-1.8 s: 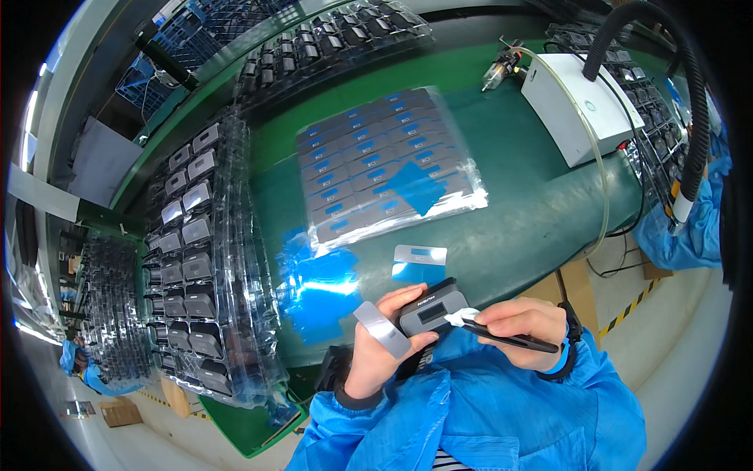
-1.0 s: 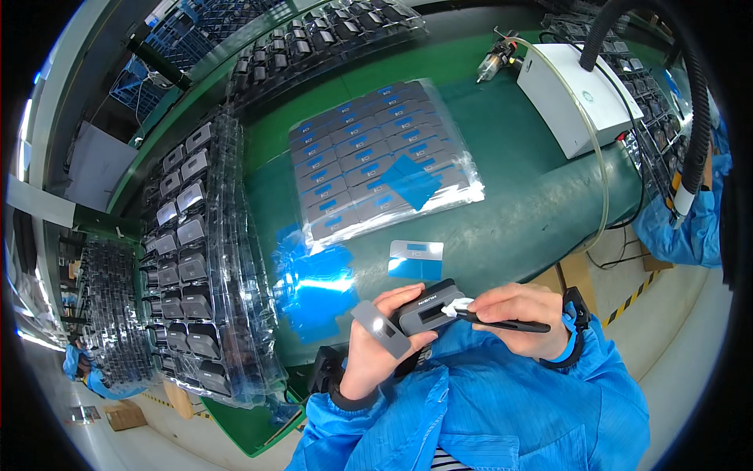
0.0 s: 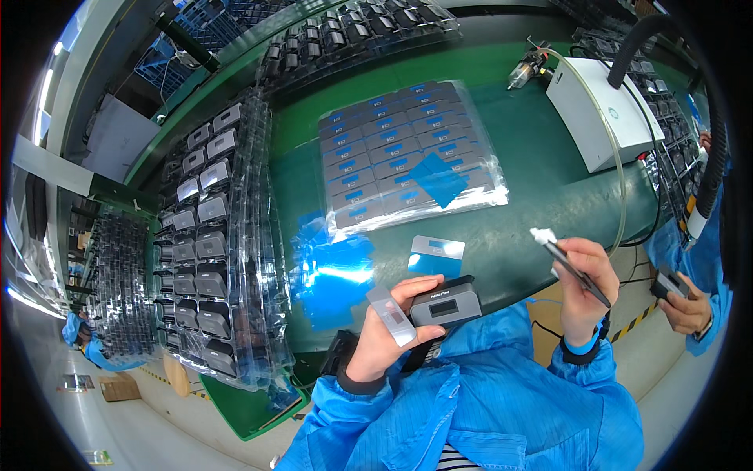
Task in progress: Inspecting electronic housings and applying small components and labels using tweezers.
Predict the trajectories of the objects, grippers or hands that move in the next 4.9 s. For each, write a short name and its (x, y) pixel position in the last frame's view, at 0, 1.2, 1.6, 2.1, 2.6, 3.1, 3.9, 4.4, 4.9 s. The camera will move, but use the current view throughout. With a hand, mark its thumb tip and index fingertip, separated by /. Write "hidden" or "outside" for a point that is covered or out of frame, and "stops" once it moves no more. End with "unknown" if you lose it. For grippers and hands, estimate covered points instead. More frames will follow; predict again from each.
dark grey electronic housing: (445, 305) (371, 275) (366, 272) (391, 282) (400, 299) (408, 302) (413, 310) (411, 306) (409, 295)
black tweezers: (578, 273) (547, 225) stops
white wiping cloth: (544, 238) (563, 203) stops
thin grey faceplate: (391, 314) (352, 320) (355, 339) (485, 248) (504, 240) (421, 308) (415, 314) (409, 308) (408, 298)
left hand: (445, 336)/(437, 284) (392, 299)/(349, 270) (382, 295)/(342, 268) (400, 311)/(370, 268) (401, 326)/(389, 275) (409, 328)/(398, 281) (417, 333)/(409, 289) (417, 322)/(406, 291) (414, 313)/(398, 287)
right hand: (554, 263)/(570, 257) (387, 352)/(391, 320) (372, 339)/(369, 316) (470, 285)/(477, 246) (498, 265)/(503, 229) (449, 318)/(443, 291) (444, 324)/(433, 300) (440, 330)/(427, 296) (421, 289)/(419, 296)

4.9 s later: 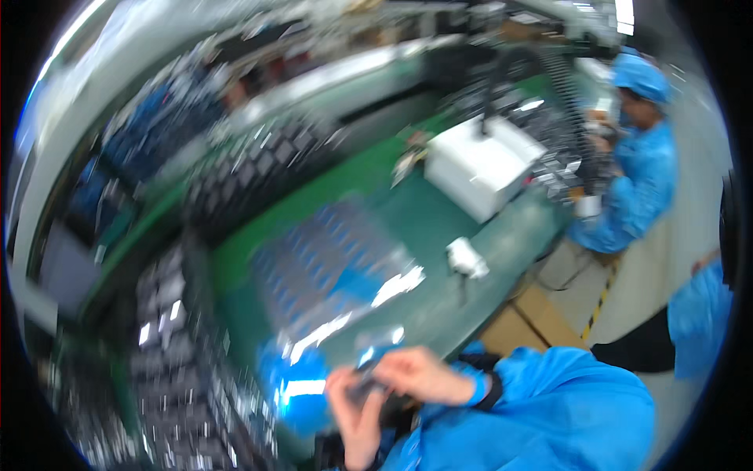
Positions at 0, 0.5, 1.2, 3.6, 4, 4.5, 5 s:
dark grey electronic housing: (366, 384) (381, 354) (400, 396) (365, 378) (356, 390) (363, 387) (363, 392)
thin grey faceplate: (366, 386) (382, 389) (404, 393) (371, 377) (363, 390) (370, 387) (370, 390)
left hand: (376, 395)/(354, 381) (345, 387)/(334, 366) (399, 408)/(392, 382) (370, 401)/(344, 376) (340, 399)/(344, 379) (364, 402)/(348, 377) (356, 402)/(350, 380)
right hand: (373, 375)/(375, 382) (368, 366)/(374, 364) (418, 384)/(411, 383) (360, 392)/(372, 362) (374, 370)/(373, 384) (380, 371)/(372, 381) (376, 371)/(376, 387)

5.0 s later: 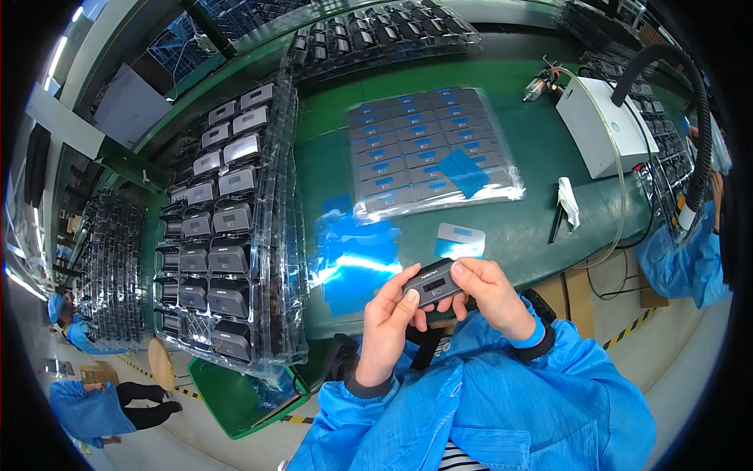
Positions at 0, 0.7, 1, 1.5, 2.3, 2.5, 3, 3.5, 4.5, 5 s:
dark grey electronic housing: (433, 283) (428, 292) (442, 294) (310, 322) (188, 329) (190, 325) stops
thin grey faceplate: (434, 286) (431, 295) (447, 292) (323, 304) (195, 331) (197, 327) hidden hidden (192, 332) (192, 332)
thin grey faceplate: (461, 234) (461, 234) (461, 234) (461, 234) (461, 234) (461, 234) (461, 234) (461, 234) (449, 345) (464, 328)
blue protective film: (458, 250) (458, 250) (458, 250) (458, 250) (458, 250) (458, 250) (458, 250) (458, 250) (456, 357) (460, 342)
left hand: (415, 293)/(417, 267) (410, 307)/(416, 277) (428, 316)/(421, 272) (327, 338)/(294, 307) (194, 346)/(183, 313) (189, 338)/(182, 313) (212, 334)/(189, 307) (210, 343)/(194, 315) (440, 326)/(450, 336) (455, 321)/(455, 323)
right hand: (453, 267)/(441, 285) (455, 273)/(442, 294) (464, 260)/(456, 285) (444, 294)/(413, 281) (514, 208)/(506, 205) (511, 208)/(502, 207) (516, 212)/(509, 210) (482, 201)/(479, 169) (477, 334)/(467, 334) (461, 316)/(460, 326)

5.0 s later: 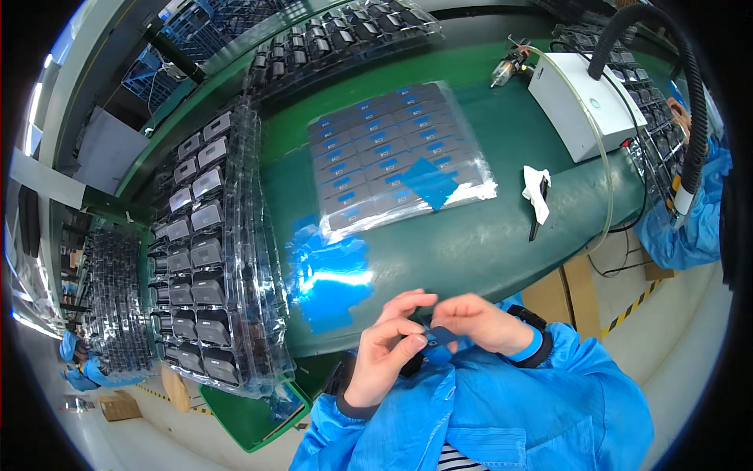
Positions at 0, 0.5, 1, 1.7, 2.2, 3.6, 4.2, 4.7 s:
dark grey electronic housing: hidden hidden (149, 179) (149, 179) (166, 160) (632, 238) (635, 250) (491, 297)
thin grey faceplate: (440, 338) (424, 322) (458, 260) (450, 254) (466, 252) (653, 291) (666, 295) (507, 196)
blue protective film: (437, 353) (409, 347) (317, 258) hidden hidden hidden hidden hidden
left hand: (426, 335)/(426, 336) (405, 327)/(407, 327) (349, 280)/(320, 260) (132, 225)/(126, 211) (161, 165)/(162, 164) (633, 215)/(640, 235) (637, 226)/(644, 247) (464, 266)/(493, 268)
right hand: (436, 327)/(437, 336) (441, 329)/(424, 305) (472, 283)/(469, 251) (460, 276)/(456, 245) (477, 272)/(477, 244) (652, 306)/(662, 285) (662, 315)/(670, 290) (523, 238)/(511, 211)

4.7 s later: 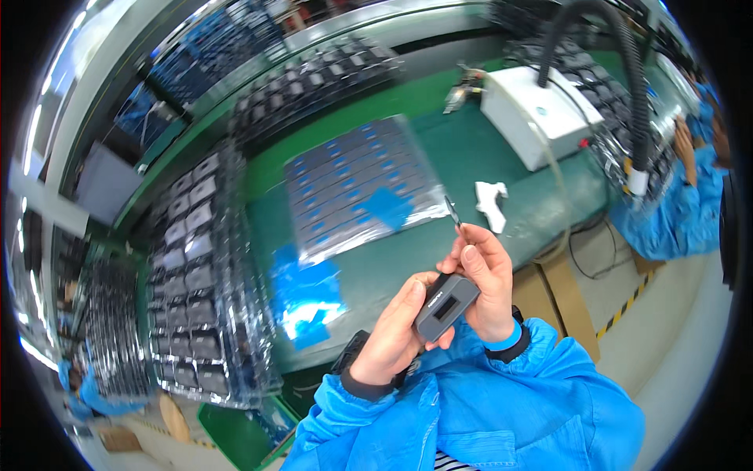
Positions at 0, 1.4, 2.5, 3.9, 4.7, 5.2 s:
dark grey electronic housing: (446, 306) (373, 310) (375, 309) (383, 299) (387, 306) (367, 312)
thin grey faceplate: (453, 213) (440, 230) (385, 310) (385, 307) (388, 310) (369, 315)
left hand: (413, 280)/(446, 279) (377, 330)/(362, 292) (375, 325)/(358, 291) (362, 314)/(369, 285) (384, 325)/(371, 292) (337, 313)/(352, 296)
right hand: (465, 248)/(455, 225) (434, 254)/(438, 224) (397, 316)/(388, 294) (383, 285)/(401, 299) (376, 310)/(398, 308) (381, 305)/(380, 322)

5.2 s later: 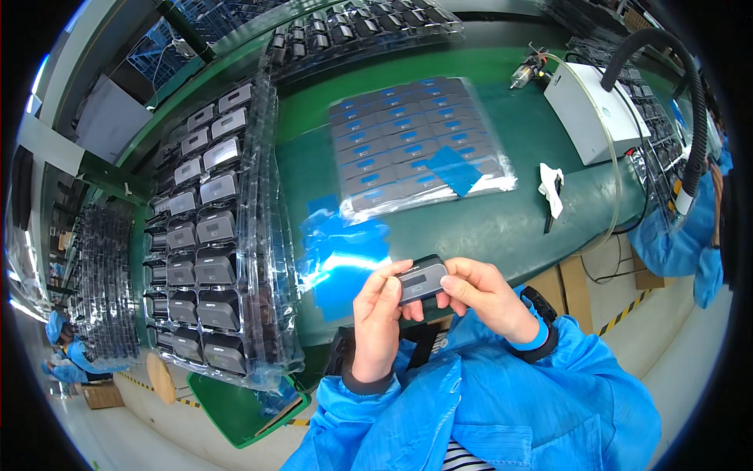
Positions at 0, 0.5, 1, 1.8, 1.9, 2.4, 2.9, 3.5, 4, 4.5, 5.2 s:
dark grey electronic housing: (420, 280) (437, 269) (424, 291) (178, 135) (178, 141) (190, 138) hidden hidden hidden hidden hidden
thin grey faceplate: (420, 284) (439, 272) (424, 291) (178, 135) (178, 140) (190, 138) hidden hidden hidden hidden hidden
left hand: (393, 280)/(408, 261) (433, 295)/(422, 253) (410, 325)/(390, 286) (168, 137)/(159, 132) (168, 143)/(163, 137) (172, 138)/(164, 132) (249, 333)/(256, 309) (414, 279)/(419, 268) (411, 250)/(416, 243) (415, 242)/(421, 236) (413, 243)/(420, 239)
right hand: (446, 274)/(439, 293) (459, 237)/(448, 261) (454, 287)/(444, 287) (527, 229)/(524, 229) (523, 226)/(522, 227) (511, 231)/(509, 230) (470, 225)/(475, 188) (445, 198)/(444, 184) (448, 201)/(446, 189) (448, 203)/(442, 185) (471, 202)/(468, 188)

